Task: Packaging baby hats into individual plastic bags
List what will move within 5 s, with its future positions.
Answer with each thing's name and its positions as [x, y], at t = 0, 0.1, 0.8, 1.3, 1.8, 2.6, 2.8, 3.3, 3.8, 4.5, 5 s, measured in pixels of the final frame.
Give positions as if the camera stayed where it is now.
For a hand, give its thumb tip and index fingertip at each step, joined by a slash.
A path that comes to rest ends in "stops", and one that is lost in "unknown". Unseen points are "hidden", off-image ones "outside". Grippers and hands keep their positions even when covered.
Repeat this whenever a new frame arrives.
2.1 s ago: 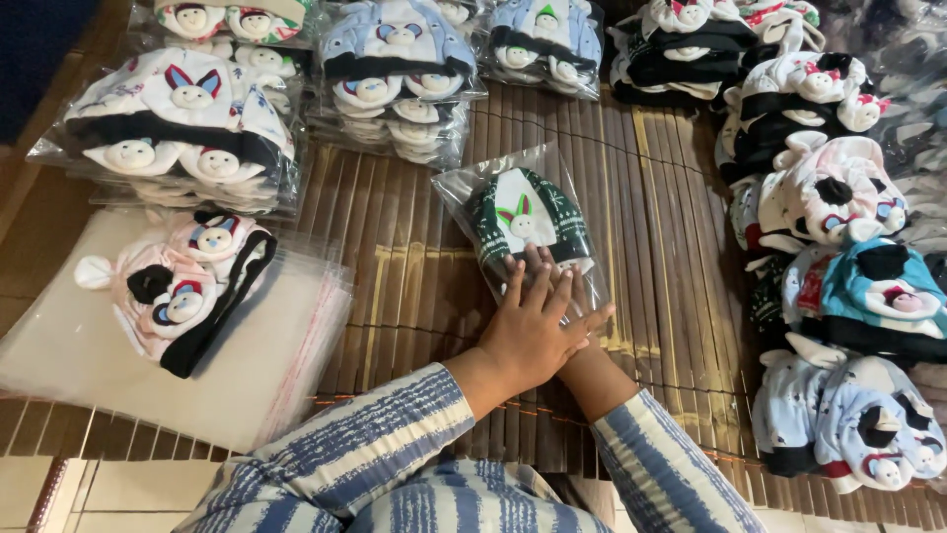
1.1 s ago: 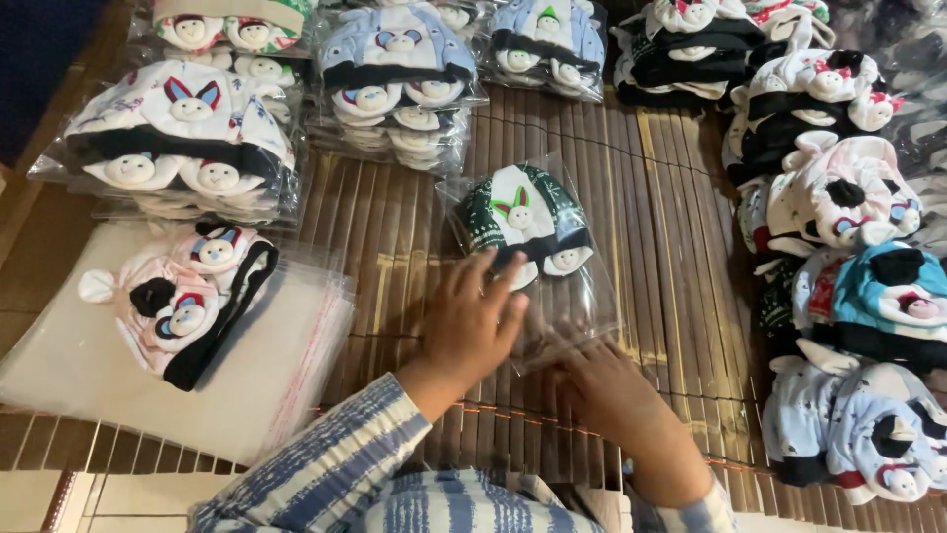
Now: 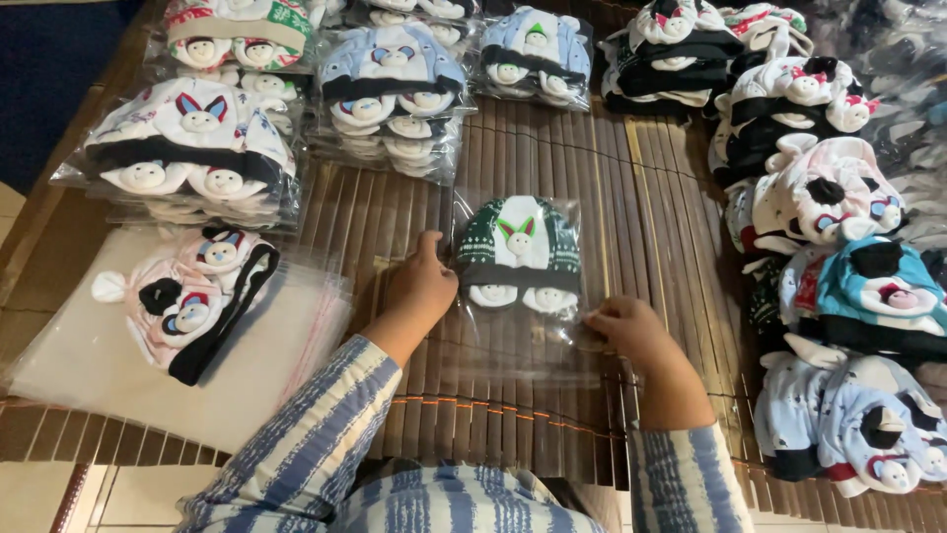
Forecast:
left hand: [445, 270]/[438, 240] [442, 280]/[438, 249] [528, 259]/[528, 210] [524, 262]/[522, 217] [525, 260]/[512, 209] [448, 201]/[456, 184] [461, 282]/[446, 262] [446, 313]/[438, 290] [446, 315]/[441, 293] [446, 326]/[446, 318] [446, 328]/[447, 325]
right hand: [580, 321]/[585, 323] [582, 342]/[586, 342] [537, 249]/[537, 211] [532, 250]/[533, 215] [533, 249]/[548, 218] [579, 258]/[599, 228] [582, 308]/[596, 293] [585, 332]/[590, 324] [587, 337]/[590, 338] [587, 350]/[590, 345] [581, 352]/[582, 348]

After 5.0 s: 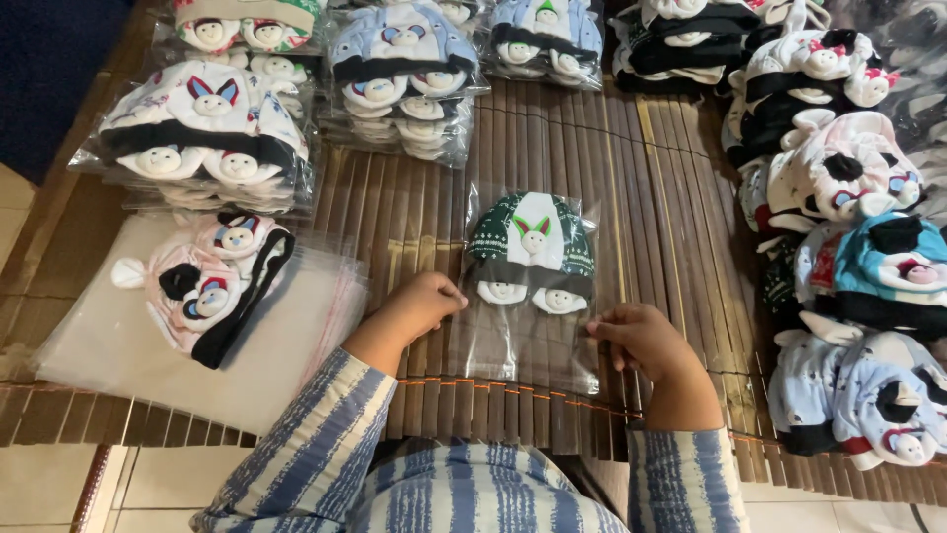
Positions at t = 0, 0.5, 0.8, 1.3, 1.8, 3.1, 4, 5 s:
left hand: [458, 306]/[458, 304] [457, 307]/[457, 303] [454, 302]/[454, 296] [453, 286]/[456, 283] [452, 295]/[451, 287] [455, 307]/[457, 307] [552, 229]/[555, 194] [547, 246]/[553, 207]
right hand: [594, 329]/[595, 326] [593, 330]/[593, 324] [600, 327]/[601, 321] [606, 311]/[602, 304] [605, 323]/[606, 312] [597, 337]/[605, 339] [556, 235]/[564, 208] [548, 247]/[556, 214]

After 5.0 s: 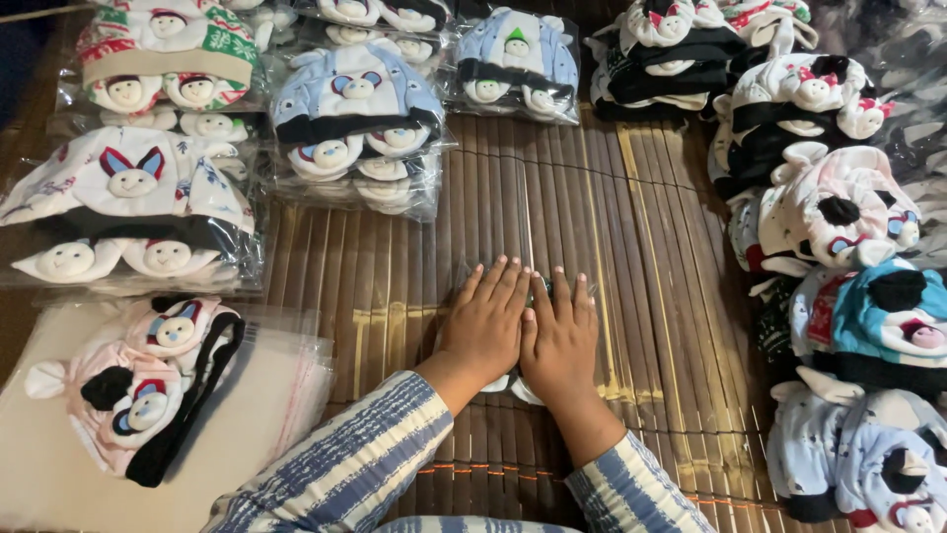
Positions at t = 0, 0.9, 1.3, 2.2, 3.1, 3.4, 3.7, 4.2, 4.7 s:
left hand: [525, 312]/[530, 269] [521, 308]/[526, 268] [520, 306]/[526, 267] [513, 307]/[525, 267] [464, 249]/[477, 224] [469, 267]/[473, 226] [517, 315]/[523, 269] [513, 318]/[515, 275] [511, 321]/[513, 278]
right hand: [526, 313]/[534, 275] [526, 308]/[533, 275] [527, 306]/[534, 274] [523, 306]/[533, 274] [602, 287]/[581, 258] [595, 293]/[573, 265] [521, 314]/[527, 274] [520, 317]/[522, 275] [519, 322]/[524, 277]

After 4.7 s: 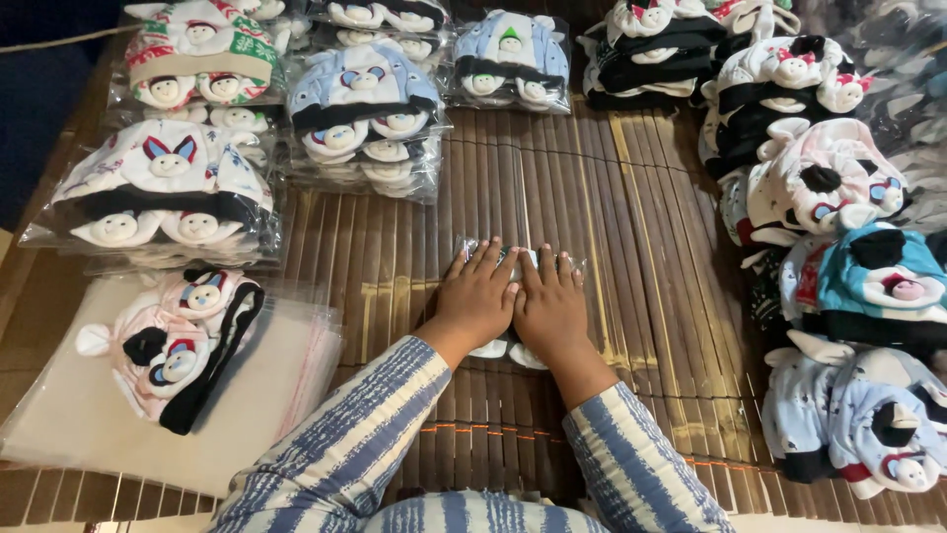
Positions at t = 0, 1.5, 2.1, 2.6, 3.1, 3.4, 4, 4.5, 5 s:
green patterned hat set in clear plastic bag: [515, 303] [515, 303] [515, 303] [515, 303] [510, 311] [508, 313] [512, 314] [553, 301] [548, 149]
left hand: [512, 289]/[514, 250] [508, 292]/[518, 247] [505, 294]/[513, 251] [504, 300]/[492, 248] [428, 285]/[419, 288] [442, 302]/[463, 323] [467, 319]/[474, 303] [489, 294]/[494, 263] [471, 275]/[455, 244]
right hand: [520, 290]/[523, 250] [514, 293]/[523, 250] [511, 293]/[518, 254] [512, 293]/[530, 260] [484, 379]/[477, 318] [484, 378]/[482, 318] [506, 402]/[514, 339] [617, 328]/[610, 316] [595, 164]/[606, 143]

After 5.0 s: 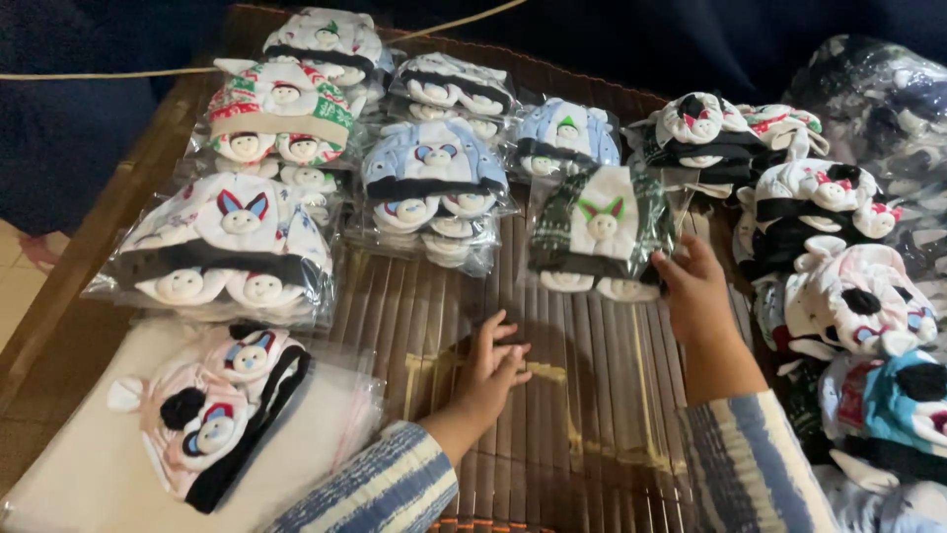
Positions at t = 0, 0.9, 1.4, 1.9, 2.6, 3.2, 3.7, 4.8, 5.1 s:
green patterned hat set in clear plastic bag: [607, 231] [576, 129] stops
light blue eared hat with red-striped brim: outside outside outside outside outside outside outside [557, 410] [557, 408]
light blue bootie with black cuff and bear face: outside outside outside outside hidden hidden hidden [513, 442] [512, 403]
light blue bootie with striped cuff and bear face: outside outside outside outside outside outside outside outside [650, 310]
left hand: [518, 350]/[502, 314] [530, 354]/[524, 320] [534, 358]/[534, 332] [537, 368]/[541, 356] [524, 363]/[535, 359] [523, 364]/[536, 358] [523, 366]/[535, 361] [516, 375]/[515, 361] [531, 436]/[521, 386]
right hand: [657, 254]/[669, 234] [559, 167]/[551, 127] [539, 217]/[547, 153] [771, 450]/[831, 404] outside outside outside [592, 382]/[595, 349] [644, 335]/[651, 317]

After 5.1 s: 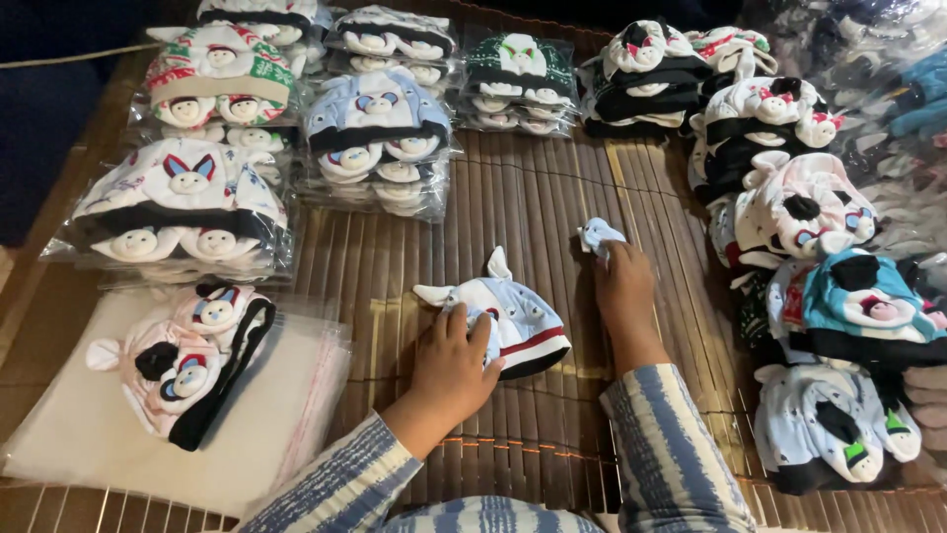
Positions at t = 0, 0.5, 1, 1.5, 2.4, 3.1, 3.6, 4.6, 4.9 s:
light blue eared hat with red-striped brim: [511, 323] [516, 342] [516, 342] [516, 342] [520, 331] [514, 330] [520, 332] [517, 325] [511, 325]
light blue bootie with black cuff and bear face: [473, 329] [490, 352] [422, 332] [419, 333] stops
light blue bootie with striped cuff and bear face: [601, 238] [571, 313] [587, 316] [601, 314] [601, 314] [589, 306] [598, 311] [559, 359] [552, 369]
left hand: [498, 362]/[484, 317] [491, 380]/[484, 321] [429, 343]/[422, 305] [446, 316]/[443, 296] [450, 256]/[456, 239] [517, 379]/[525, 339] [513, 335]/[516, 324] [529, 343]/[536, 328] [522, 361]/[531, 330]
right hand: [597, 262]/[602, 244] [589, 305]/[586, 287] [601, 328]/[605, 292] [520, 376]/[515, 353] [506, 373]/[511, 372] [595, 346]/[588, 294] [622, 329]/[622, 292] [544, 374]/[537, 357] [566, 394]/[558, 365]

